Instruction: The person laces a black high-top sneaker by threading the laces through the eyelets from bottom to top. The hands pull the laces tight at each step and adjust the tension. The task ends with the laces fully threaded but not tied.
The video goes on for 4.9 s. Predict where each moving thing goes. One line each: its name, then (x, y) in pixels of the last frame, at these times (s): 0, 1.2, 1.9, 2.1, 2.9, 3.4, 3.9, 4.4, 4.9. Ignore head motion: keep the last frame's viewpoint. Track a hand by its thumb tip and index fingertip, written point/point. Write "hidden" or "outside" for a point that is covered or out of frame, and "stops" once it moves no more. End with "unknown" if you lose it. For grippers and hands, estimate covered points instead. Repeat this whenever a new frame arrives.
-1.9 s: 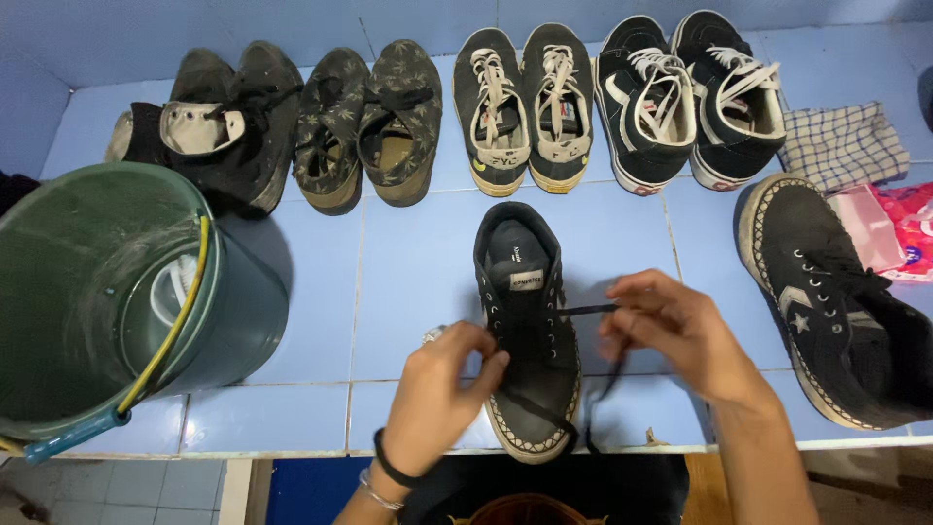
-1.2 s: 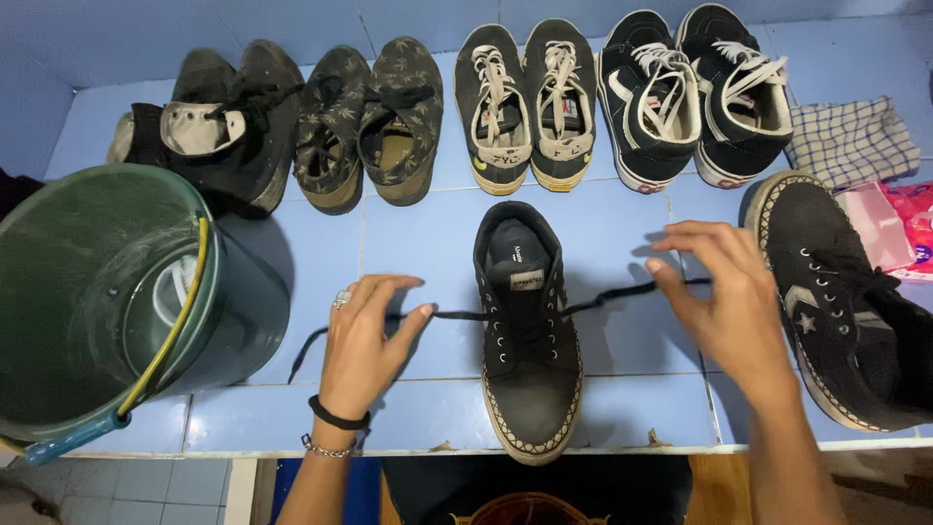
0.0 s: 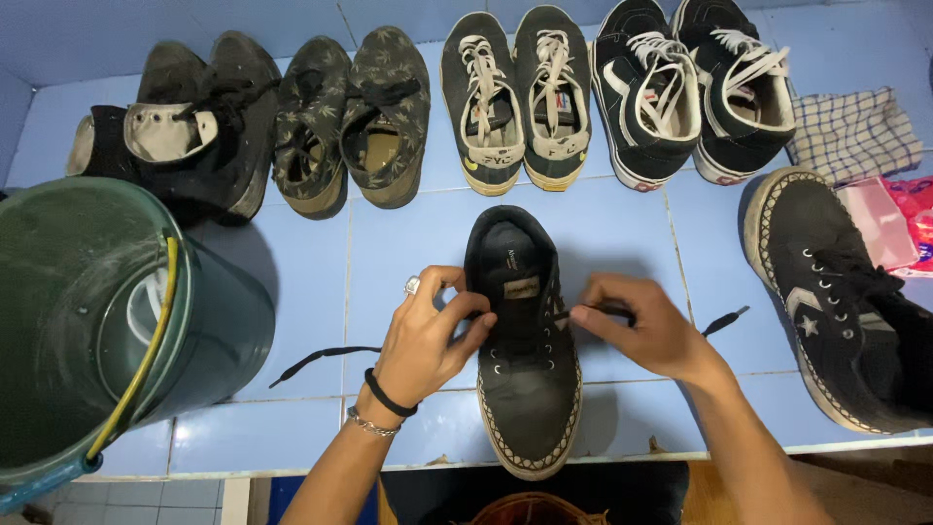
black shoelace: (523, 334) (530, 330) (523, 326) (526, 328) (530, 334) (541, 335) (545, 331) (547, 330) (553, 329)
left hand: (490, 316)/(482, 311) (527, 335)/(511, 331) (531, 339)/(503, 316) (530, 345)/(503, 320) stops
right hand: (574, 307)/(591, 329) (593, 221)/(596, 203) (555, 338)/(547, 324) (555, 327)/(542, 309) (550, 336)/(563, 333) (581, 317)/(573, 311) (594, 313)/(625, 333) (631, 306)/(617, 332) (706, 311)/(636, 323)

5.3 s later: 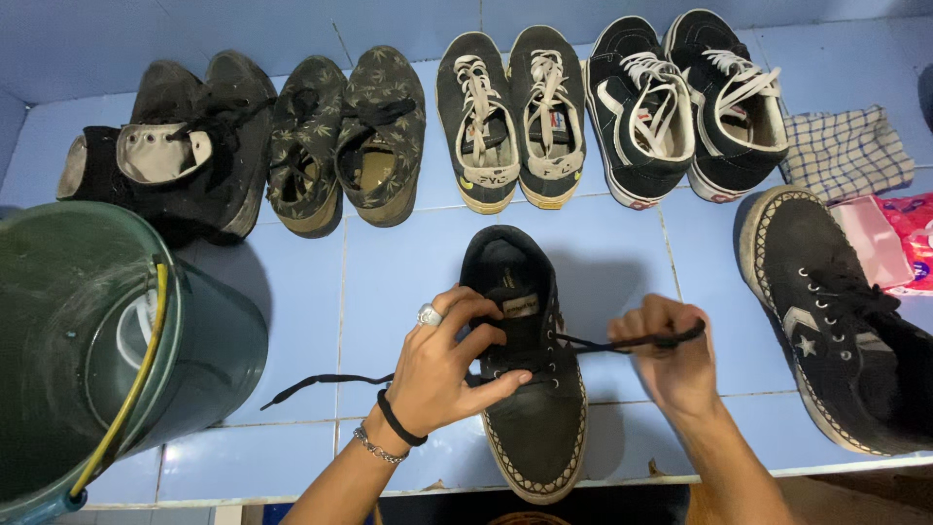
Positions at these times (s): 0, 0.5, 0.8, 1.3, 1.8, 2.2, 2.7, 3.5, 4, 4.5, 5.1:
black shoelace: (545, 353) (540, 358) (525, 362) (514, 352) (514, 354) (510, 352) (516, 360) (515, 363) (517, 361) (521, 367) (527, 368)
left hand: (530, 371)/(495, 346) (527, 385)/(500, 334) (463, 331)/(483, 307) (475, 332)/(482, 311) (485, 332)/(482, 316) (486, 331)/(484, 314) (487, 333)/(482, 315) (481, 328)/(479, 311) (483, 328)/(479, 310) (479, 327)/(478, 313) (482, 335)/(484, 321)
right hand: (680, 315)/(676, 348) (668, 327)/(703, 336) (615, 350)/(610, 320) (496, 360)/(503, 337) (519, 376)/(527, 372) (488, 360)/(508, 358) (501, 398)/(527, 371) (490, 388)/(511, 354) (505, 387)/(519, 356) (519, 402)/(532, 397) (516, 395)/(522, 366)

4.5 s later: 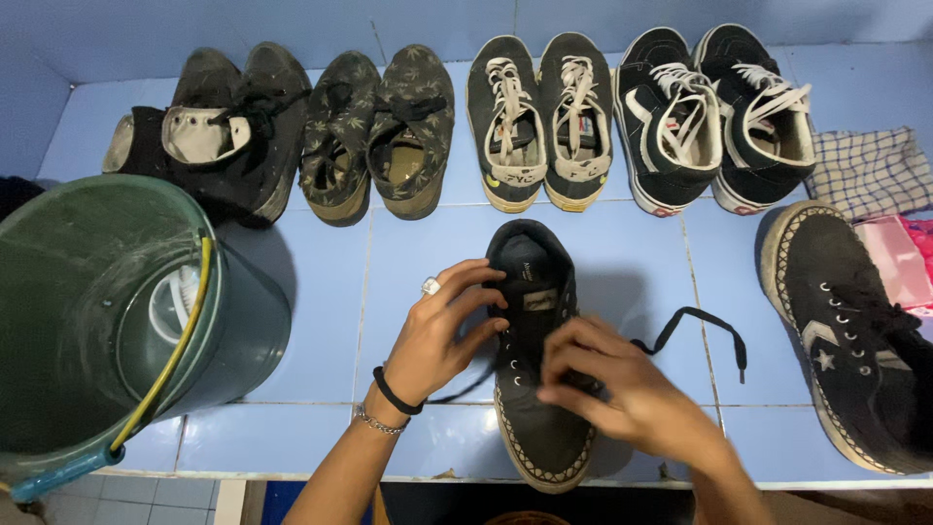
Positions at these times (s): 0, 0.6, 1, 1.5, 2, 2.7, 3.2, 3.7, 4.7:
black shoelace: (542, 360) (548, 363) (541, 359) (560, 372) (555, 367) (563, 376) (573, 379) (547, 358) (608, 382)
left hand: (503, 319)/(503, 306) (506, 327)/(508, 314) (509, 323)/(515, 312) (508, 324)/(515, 311) (510, 322)/(516, 310) (509, 323)/(515, 311) (511, 324)/(515, 313) (508, 325)/(515, 310) (518, 334)/(511, 311)
right hand: (540, 393)/(552, 391) (535, 388)/(542, 361) (531, 364)/(545, 361) (569, 413)/(590, 415) (508, 390)/(546, 358) (560, 423)/(588, 427) (588, 415)/(626, 422) (510, 347)/(533, 361) (703, 330)/(676, 323)

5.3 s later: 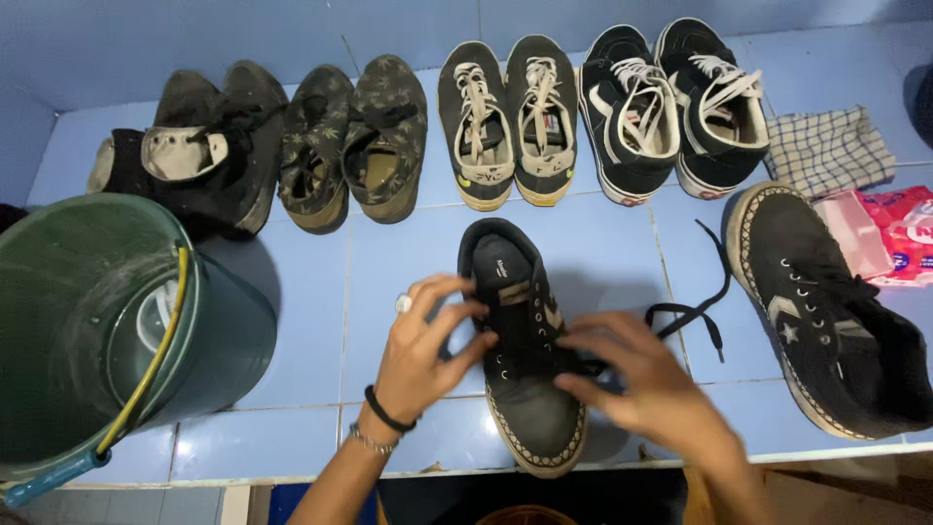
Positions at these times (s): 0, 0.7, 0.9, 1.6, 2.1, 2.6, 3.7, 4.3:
black shoelace: (576, 356) (564, 318) (555, 278) (539, 312) (534, 320) (504, 338) (520, 343) (526, 338)
left hand: (492, 332)/(482, 312) (515, 376)/(520, 334) (519, 372)/(511, 343) (507, 356)/(507, 334) (531, 344)/(512, 343) (467, 316)/(466, 338) (472, 341)/(462, 348) (434, 306)/(428, 311)
right hand: (563, 383)/(560, 345) (611, 309)/(602, 296) (561, 218)/(551, 204) (572, 337)/(593, 352) (579, 319)/(577, 309) (500, 228)/(454, 162) (552, 374)/(568, 339) (624, 261)/(634, 248)

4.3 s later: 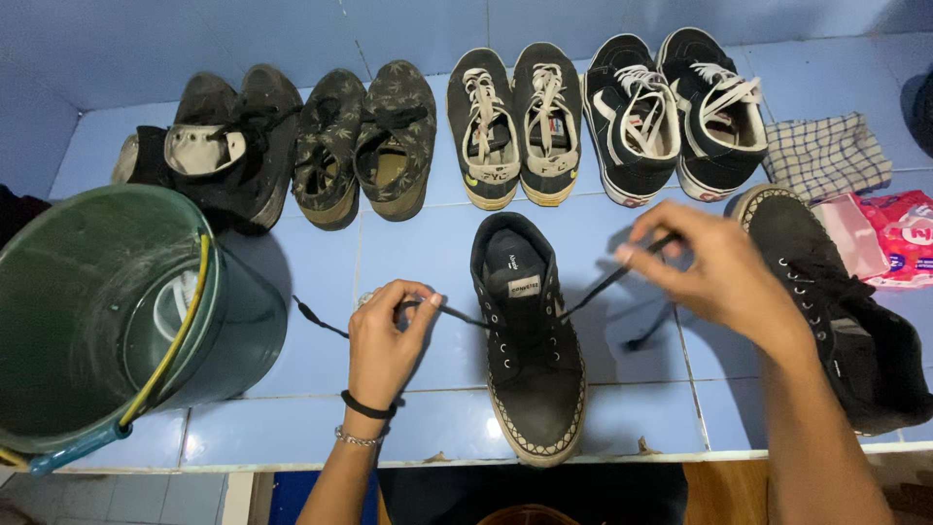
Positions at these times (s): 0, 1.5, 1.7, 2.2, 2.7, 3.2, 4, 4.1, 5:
left hand: (439, 298)/(432, 303) (530, 381)/(523, 317) (524, 379)/(516, 317) (528, 375)/(523, 337) (521, 373)/(516, 332) stops
right hand: (622, 257)/(632, 244) (556, 353)/(563, 346) (570, 359)/(552, 342) (541, 356)/(556, 346) (563, 339)/(552, 329) (553, 337)/(550, 328) (574, 339)/(565, 332) (576, 334)/(570, 326) (607, 317)/(640, 346)

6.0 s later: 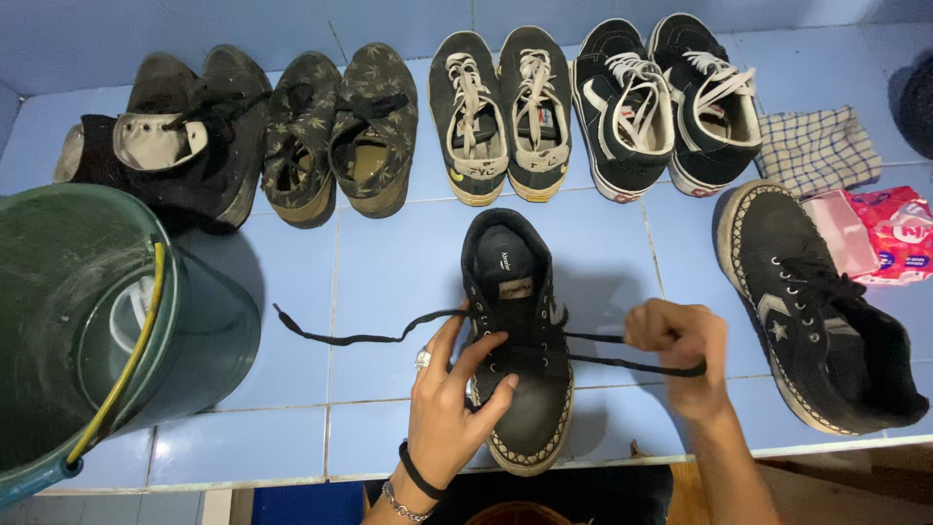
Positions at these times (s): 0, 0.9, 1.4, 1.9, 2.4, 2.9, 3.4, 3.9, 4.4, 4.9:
black shoelace: (536, 341) (538, 343) (521, 341) (505, 333) (502, 334) (499, 337) (501, 334) (495, 340) (502, 339) (510, 349)
left hand: (511, 376)/(503, 337) (509, 376)/(501, 338) (507, 378)/(477, 321) (505, 377)/(477, 313) (511, 380)/(484, 314) (491, 362)/(484, 323) (493, 369)/(486, 319) (488, 371)/(483, 313) (496, 370)/(488, 313) (500, 375)/(486, 316)
right hand: (694, 347)/(675, 353) (626, 362)/(631, 368) (661, 329)/(662, 261) (497, 349)/(505, 331) (501, 357)/(501, 349) (489, 345)/(502, 343) (487, 351)/(498, 345) (480, 375)/(487, 376) (477, 362)/(497, 365) (512, 378)/(513, 388)

